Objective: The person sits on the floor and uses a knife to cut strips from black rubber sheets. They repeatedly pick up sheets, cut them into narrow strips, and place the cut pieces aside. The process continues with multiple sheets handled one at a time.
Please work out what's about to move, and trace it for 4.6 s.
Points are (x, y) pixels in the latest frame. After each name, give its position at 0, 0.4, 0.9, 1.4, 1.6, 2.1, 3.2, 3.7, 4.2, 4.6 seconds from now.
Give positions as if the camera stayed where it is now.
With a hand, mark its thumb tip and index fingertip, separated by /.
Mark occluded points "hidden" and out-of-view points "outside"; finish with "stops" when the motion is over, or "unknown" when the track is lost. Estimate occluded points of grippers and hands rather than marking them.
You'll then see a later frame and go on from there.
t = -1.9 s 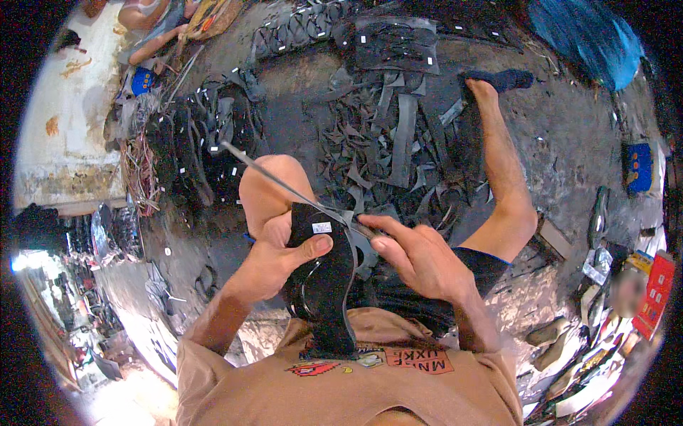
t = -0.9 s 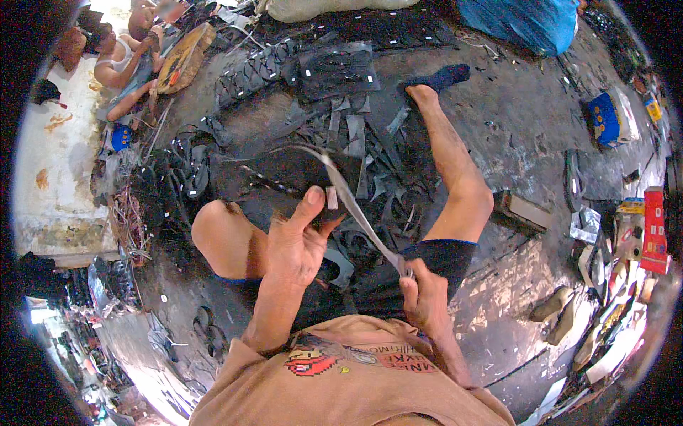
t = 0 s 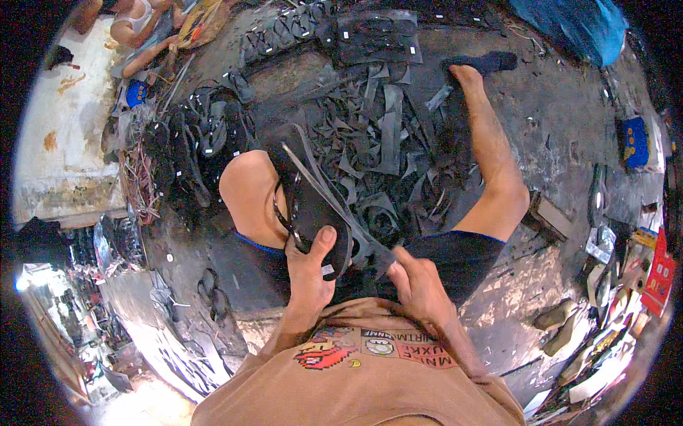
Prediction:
long knife with wooden handle: (347, 213) (353, 148) (385, 91) (362, 252) (336, 210) (350, 177) (415, 208) (501, 104) (449, 43) (406, 38)
black flip-flop: (309, 208) (312, 203) (338, 232) (319, 274) (312, 264) (303, 243) (313, 180) (136, 152) hidden hidden
black flip-flop on rubber backing: (377, 27) (377, 27) (377, 27) (377, 27) (377, 27) (377, 27) (377, 27) (377, 27) (377, 27) (359, 11)
black flip-flop on rubber backing: (378, 49) (378, 49) (378, 49) (378, 49) (378, 49) (378, 49) (378, 49) (378, 49) (378, 49) (355, 30)
left hand: (327, 228)/(317, 215) (322, 241)/(318, 227) (325, 177)/(319, 163) (298, 208)/(316, 201) (303, 205)/(316, 194) (284, 206)/(320, 190) (369, 228)/(355, 195) (145, 146)/(145, 132) (191, 138)/(194, 134) (232, 90)/(237, 85)
right hand: (387, 268)/(390, 261) (347, 148)/(355, 152) (368, 174)/(369, 160) (398, 295)/(405, 289) (381, 250)/(390, 238) (360, 185)/(364, 167) (412, 208)/(406, 203) (477, 134)/(476, 142) (410, 56)/(414, 61) (363, 38)/(370, 45)

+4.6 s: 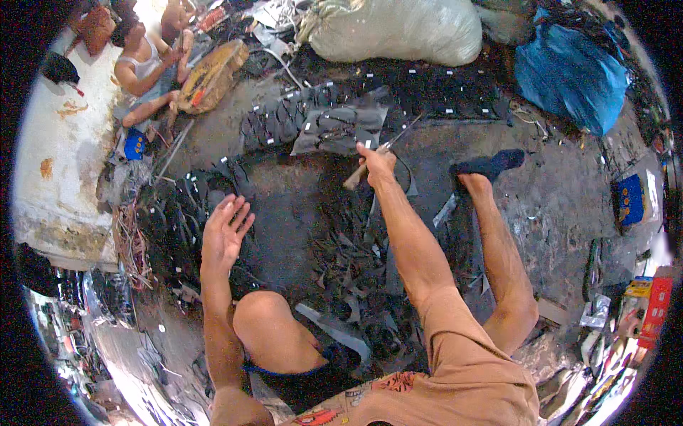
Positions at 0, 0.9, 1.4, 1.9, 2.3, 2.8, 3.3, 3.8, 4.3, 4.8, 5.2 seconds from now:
long knife with wooden handle: (388, 144) (503, 240) (444, 272) (385, 339) (372, 313) (345, 274) (322, 237) (445, 222) (410, 369) (337, 349) (282, 342)
black flip-flop on rubber backing: (341, 118) (406, 344) (344, 317) (335, 312) (333, 309) (336, 307) (328, 318) (362, 376) outside outside outside
black flip-flop on rubber backing: (337, 141) (448, 304) (372, 291) (376, 286) (377, 286) (377, 286) (369, 297) (400, 290) (430, 283) stops
left hand: (213, 218)/(216, 209) (395, 349)/(381, 328) (348, 308)/(353, 311) (353, 308)/(362, 320) (354, 313)/(360, 322) (352, 314)/(357, 323) (341, 325)/(345, 333) (357, 402)/(336, 366) (303, 390)/(292, 351) (315, 391)/(296, 349) (307, 385)/(293, 351)
right hand: (344, 146)/(351, 153) (432, 305)/(432, 285) (426, 303)/(427, 293) (388, 366)/(399, 368) (383, 328)/(391, 326) (374, 318)/(374, 306) (357, 301)/(360, 291) (391, 279)/(381, 268) (403, 385)/(400, 373) (386, 383)/(388, 373) (341, 355)/(332, 327)

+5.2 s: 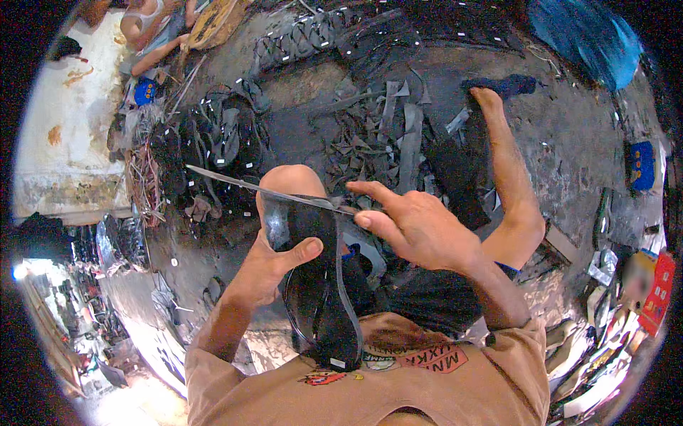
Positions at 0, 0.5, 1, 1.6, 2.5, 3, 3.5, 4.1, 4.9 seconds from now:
long knife with wooden handle: (304, 199) (533, 88) (422, 216) (377, 211) (344, 154) (430, 109) (386, 284) (329, 222) (431, 251)
black flip-flop on rubber backing: (320, 285) (326, 200) (348, 140) (344, 205) (331, 204) (363, 210) (348, 319) (359, 296) (336, 206)
left hand: (325, 246)/(314, 217) (348, 171)/(353, 156) (367, 126)/(370, 121) (373, 228)/(364, 206) (331, 213)/(338, 212) (378, 260)/(361, 233) (324, 243)/(331, 243) (364, 254)/(359, 249) (349, 231)/(351, 209)
right hand: (366, 216)/(359, 190) (437, 142)/(438, 142) (429, 274)/(425, 272) (417, 264)/(420, 255) (380, 205)/(383, 195) (415, 158)/(414, 153) (426, 336)/(421, 328) (396, 254)/(395, 237) (451, 311)/(444, 298)

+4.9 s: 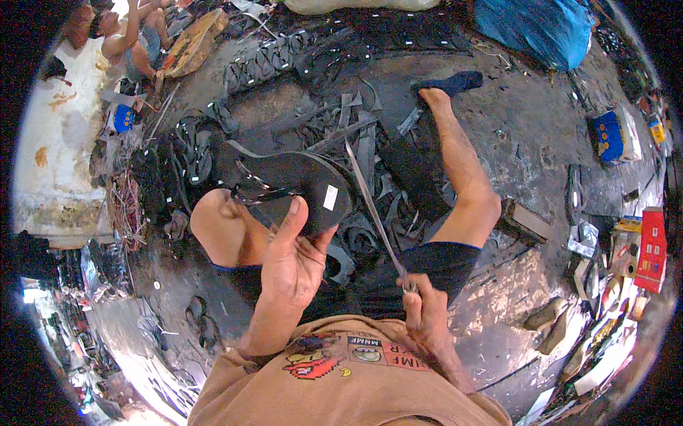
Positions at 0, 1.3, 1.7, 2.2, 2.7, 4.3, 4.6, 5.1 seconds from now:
long knife with wooden handle: (384, 234) (351, 228) (381, 218) (541, 249) (514, 233) (378, 107) (367, 145) (336, 248)
black flip-flop on rubber backing: (283, 186) (296, 206) (262, 207) (242, 166) (223, 123) stops
black flip-flop on rubber backing: (414, 179) (414, 179) (414, 179) (414, 179) (346, 164) (330, 189) (299, 257) (308, 289)
left hand: (295, 207)/(298, 192) (314, 241)/(299, 220) (294, 243)/(285, 220) (447, 191)/(402, 181) (367, 180)/(368, 175) (337, 245)/(316, 221) (285, 198)/(294, 189) (304, 237)/(308, 230)
right hand: (413, 289)/(406, 279) (390, 273)/(399, 270) (386, 207)/(378, 214) (530, 248)/(518, 246) (516, 233)/(500, 231) (360, 138)/(359, 147) (369, 222)/(362, 207) (378, 291)/(385, 284)

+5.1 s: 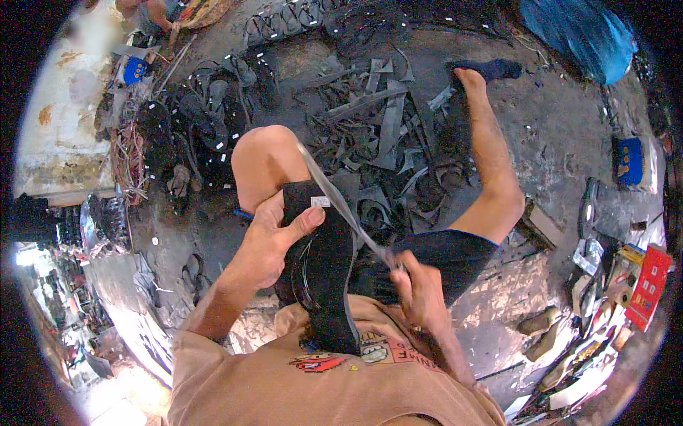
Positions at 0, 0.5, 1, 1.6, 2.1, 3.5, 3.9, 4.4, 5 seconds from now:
long knife with wooden handle: (352, 222) (349, 137) (409, 186) (365, 170) (337, 206) (363, 252) (322, 172) (396, 130) (399, 217)
black flip-flop on rubber backing: (323, 272) (337, 247) (328, 121) (323, 176) (297, 183) (313, 267) (308, 246) (303, 99) (319, 142)
left hand: (324, 210)/(327, 201) (334, 187)/(333, 176) (350, 136)/(349, 129) (365, 226)/(341, 188) (314, 217)/(305, 197) (300, 189)/(314, 182) (315, 194)/(314, 175) (236, 99)/(226, 74) (342, 139)/(346, 132)
right hand: (391, 274)/(398, 267) (361, 150)/(356, 155) (423, 256)/(418, 243) (408, 230)/(412, 225) (374, 263)/(376, 249) (392, 303)/(398, 297) (383, 208)/(379, 189) (422, 137)/(413, 134) (417, 281)/(416, 274)

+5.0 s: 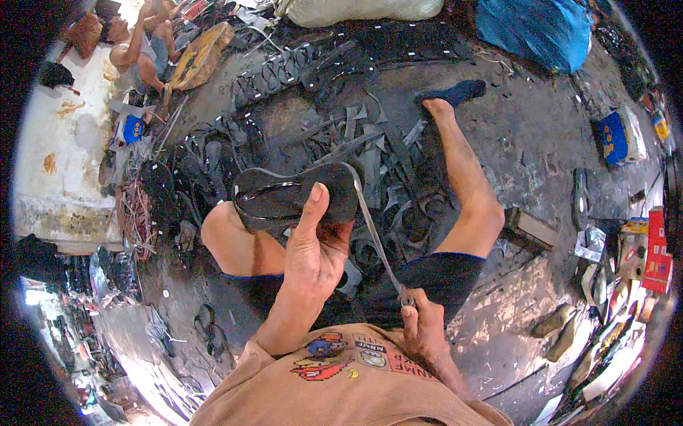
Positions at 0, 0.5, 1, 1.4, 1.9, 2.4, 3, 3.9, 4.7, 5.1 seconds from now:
long knife with wooden handle: (380, 250) (338, 239) (334, 260) (362, 262) (541, 197) (402, 58) outside (384, 71) (366, 233) (348, 197)
black flip-flop on rubber backing: (293, 196) (292, 231) (286, 236) (303, 236) (228, 143) hidden hidden hidden hidden hidden
rubber sheet with flip-flop pair: (337, 72) (337, 72) (337, 72) (337, 72) (337, 72) (337, 72) (332, 41) (352, 154) (342, 193) (343, 193)
left hand: (311, 192)/(316, 185) (324, 261)/(318, 236) (309, 264)/(307, 245) (338, 289)/(332, 257) (230, 173)/(228, 173) (261, 157)/(246, 146) (194, 152)/(182, 143) (352, 235)/(337, 212) (336, 201)/(343, 219) (339, 208)/(344, 222)
right hand: (404, 303)/(404, 299) (388, 275)/(399, 269) (380, 304)/(387, 301) (367, 276)/(370, 278) (529, 217)/(509, 220) (395, 80)/(404, 80) (373, 26)/(380, 23) (372, 162)/(381, 152) (372, 264)/(385, 267) (368, 234)/(379, 231)

